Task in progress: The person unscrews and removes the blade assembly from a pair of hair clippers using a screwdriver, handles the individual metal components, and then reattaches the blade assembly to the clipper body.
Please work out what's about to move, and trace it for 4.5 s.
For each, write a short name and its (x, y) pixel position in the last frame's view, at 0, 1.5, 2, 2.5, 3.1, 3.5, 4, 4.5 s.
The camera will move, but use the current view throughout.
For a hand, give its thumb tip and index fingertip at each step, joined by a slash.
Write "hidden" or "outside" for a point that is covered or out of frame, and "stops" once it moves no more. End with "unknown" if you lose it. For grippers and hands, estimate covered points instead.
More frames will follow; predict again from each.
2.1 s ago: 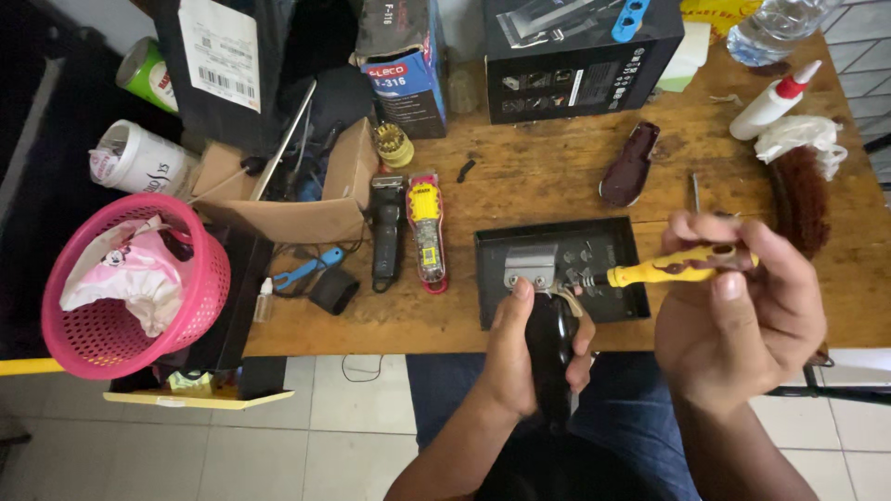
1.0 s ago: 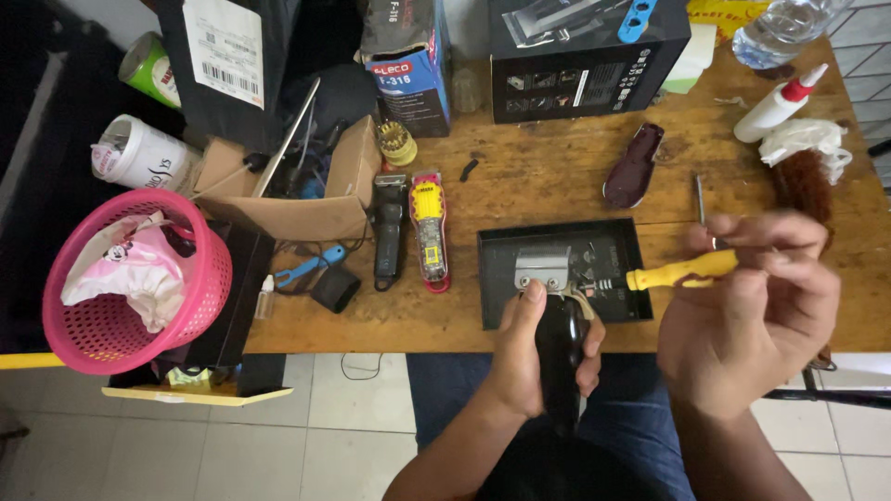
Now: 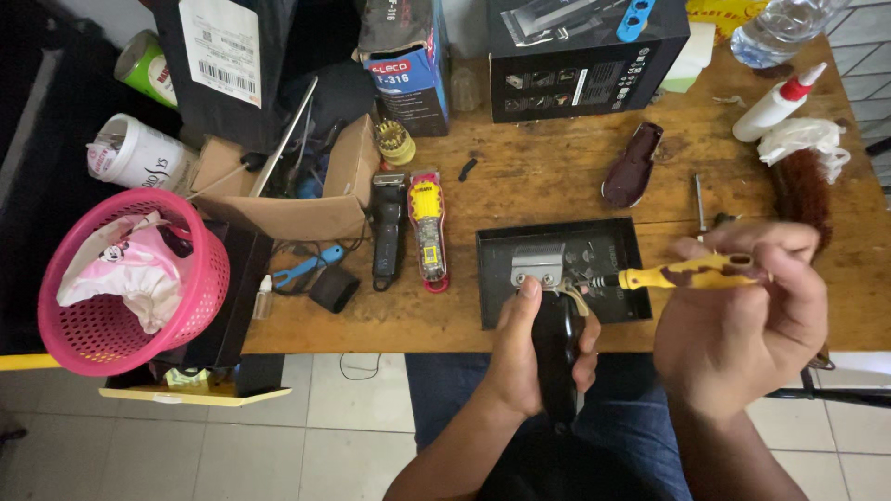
left hand: (523, 279)/(582, 295) (513, 277)/(571, 297) (509, 274)/(567, 328) (516, 282)/(571, 321) (512, 280)/(570, 328) (513, 280)/(568, 319) (505, 276)/(563, 316) (514, 276)/(572, 308)
right hand: (742, 285)/(768, 238) (752, 273)/(763, 236) (747, 281)/(752, 241) (733, 276)/(747, 243) (745, 268)/(762, 230) (739, 277)/(737, 249) (742, 271)/(749, 241) (731, 276)/(762, 233)

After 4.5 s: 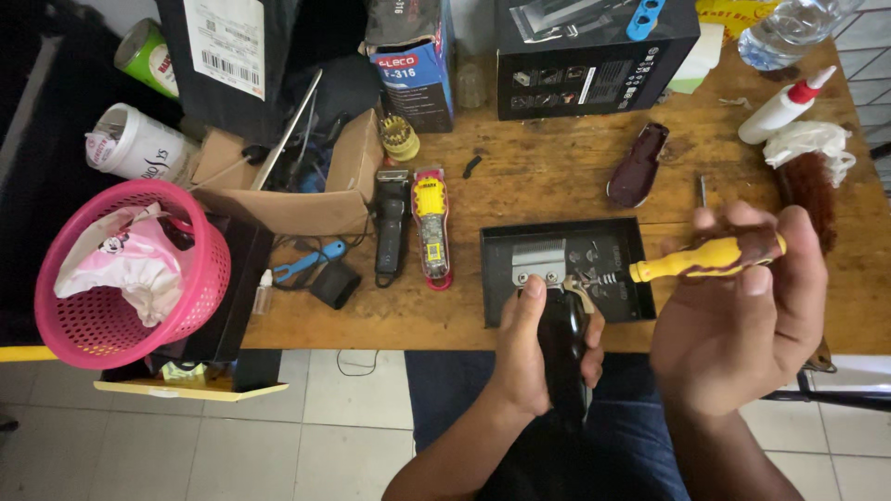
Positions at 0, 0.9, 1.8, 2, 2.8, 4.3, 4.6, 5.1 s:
small yellow screwdriver: (688, 262) (663, 263) (688, 244) (669, 250) (664, 246) (748, 252) (733, 316) (713, 321)
left hand: (525, 276)/(582, 310) (507, 269)/(577, 282) (520, 278)/(576, 283) (526, 276)/(581, 278) (545, 288)/(581, 302) (544, 291)/(585, 291) (554, 294)/(592, 296) (555, 299)/(590, 305)
right hand: (749, 281)/(781, 238) (713, 270)/(742, 247) (685, 261)/(703, 259) (679, 252)/(694, 245) (586, 300)/(587, 278) (759, 270)/(779, 251) (796, 335)/(836, 301) (745, 333)/(789, 306)

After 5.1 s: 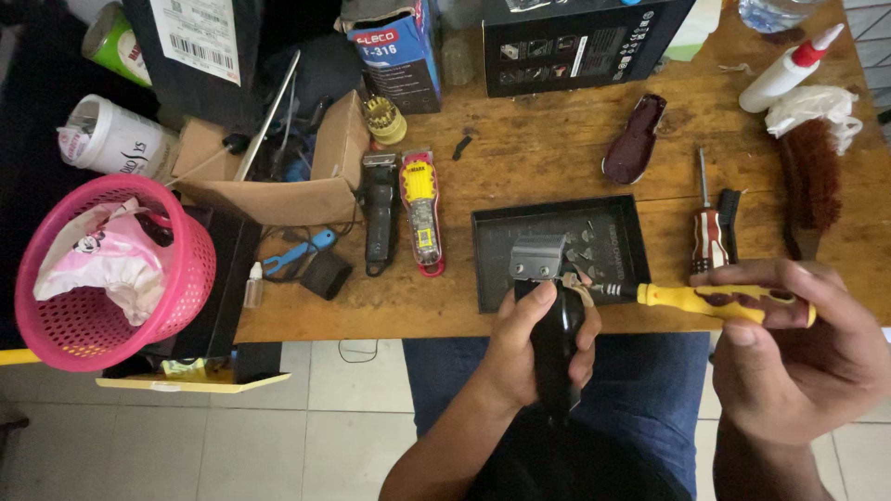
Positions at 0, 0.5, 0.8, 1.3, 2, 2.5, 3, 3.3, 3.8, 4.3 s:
black hair clipper with silver blade: (551, 331) (552, 332) (551, 332) (554, 330) (550, 332) (552, 326) (541, 312) (543, 307) (525, 280) (492, 309)
small yellow screwdriver: (703, 301) (693, 303) (695, 305) (693, 303) (682, 275) (683, 283) (652, 243) (625, 329) hidden hidden
small metal clipper lever: (581, 289) (582, 292) (582, 292) (583, 291) (578, 291) (575, 282) (564, 267) (579, 270) (603, 274) (603, 274)
left hand: (543, 283)/(579, 288) (542, 282)/(576, 300) (543, 281)/(578, 306) (545, 279)/(579, 300) (537, 281)/(583, 289) (543, 278)/(575, 294) (533, 261)/(563, 285) (531, 259)/(566, 260) (507, 237)/(539, 234) (472, 271)/(509, 261)
right hand: (737, 312)/(783, 283) (722, 317)/(766, 284) (726, 319)/(777, 287) (723, 320)/(773, 284) (722, 285)/(758, 231) (722, 291)/(752, 248) (700, 250)/(734, 231) (657, 242)/(666, 221) (717, 279)/(716, 268) (712, 230)/(706, 238)

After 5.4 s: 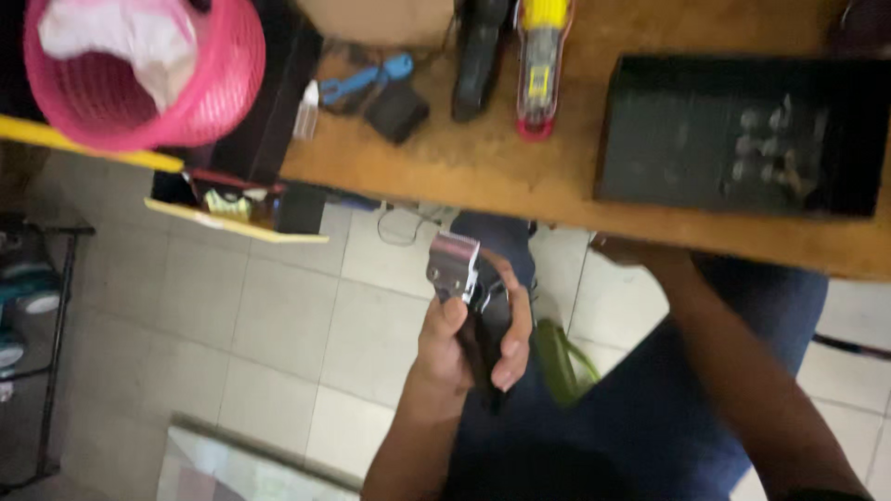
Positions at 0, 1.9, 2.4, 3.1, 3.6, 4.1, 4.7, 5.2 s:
black hair clipper with silver blade: (477, 317) hidden hidden (516, 250) (501, 252) (537, 404) (512, 369) (617, 333)
left hand: (445, 301)/(505, 281) (511, 238)/(540, 244) unknown
right hand: (608, 223)/(612, 208) (547, 232)/(554, 234) (546, 230)/(551, 236) (544, 238)/(546, 249) (519, 354)/(526, 365) (514, 382)/(521, 387) (629, 351)/(632, 347) (849, 344)/(865, 270)

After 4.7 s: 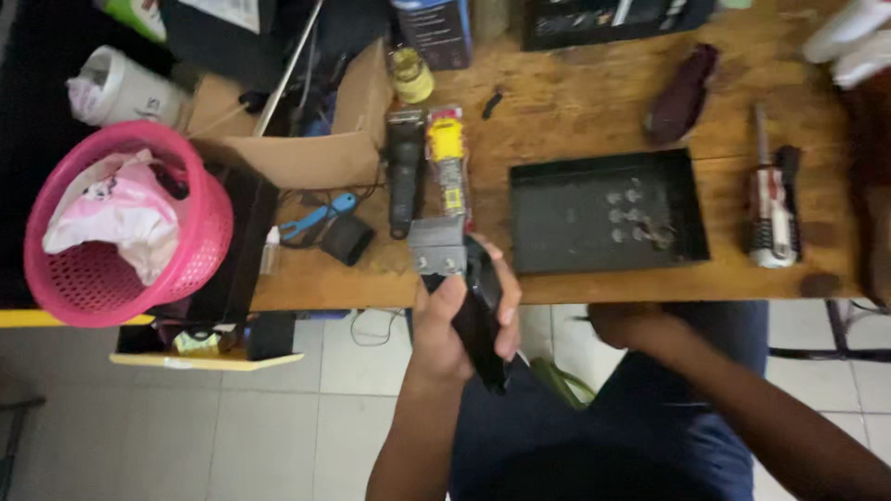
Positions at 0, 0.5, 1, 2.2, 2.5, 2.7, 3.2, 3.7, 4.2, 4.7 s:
black hair clipper with silver blade: (471, 305) (543, 274) (594, 232) (566, 228) (539, 183) (530, 198) (546, 238) (525, 199) (565, 220) (587, 237)
small yellow screwdriver: hidden (749, 250) (751, 202) (613, 377) hidden hidden hidden hidden hidden (721, 136)
left hand: (452, 283)/(495, 252) (550, 241)/(565, 223) (618, 209)/(628, 193) (582, 216)/(610, 203) (545, 152)/(580, 141) (528, 163)/(563, 153) (560, 222)/(578, 219) (543, 178)/(560, 163) (576, 195)/(593, 174) (600, 209)/(616, 187)
right hand: (587, 337)/(590, 335) (714, 270)/(710, 217) (715, 226)/(708, 183) (627, 385)/(621, 387) (563, 335)/(564, 334) (558, 326)/(560, 325) (556, 330)/(561, 329) (562, 341)/(569, 340) (780, 185)/(785, 124) (728, 114)/(729, 101)

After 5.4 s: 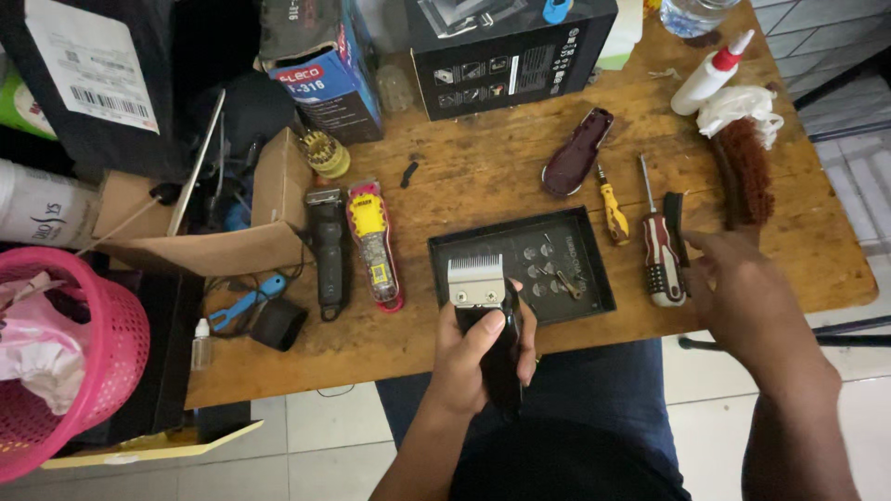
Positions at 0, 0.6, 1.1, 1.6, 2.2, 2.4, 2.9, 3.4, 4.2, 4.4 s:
black hair clipper with silver blade: (491, 337) (488, 343) (489, 334) (505, 322) (508, 325) (514, 322) (517, 314) (520, 319) stops
American flag pattern screwdriver: (657, 231) (651, 240) (726, 226) (719, 237) (668, 263) (669, 259) (630, 223) (638, 219) (617, 227) (615, 222)
left hand: (496, 315)/(515, 289) (489, 318)/(505, 289) (494, 307)/(506, 282) (503, 303)/(519, 284) (497, 291)/(522, 277) (506, 291)/(525, 276) (513, 282)/(526, 268) (517, 278)/(534, 272) (507, 276)/(526, 279) (507, 277)/(526, 282)
right hand: (687, 272)/(688, 236) (672, 281)/(631, 239) (703, 262)/(713, 208) (803, 261)/(768, 244) (730, 274)/(703, 238) (719, 262)/(701, 218) (652, 211)/(665, 174) (706, 206)/(729, 144) (721, 216)/(716, 136) (735, 191)/(717, 127)

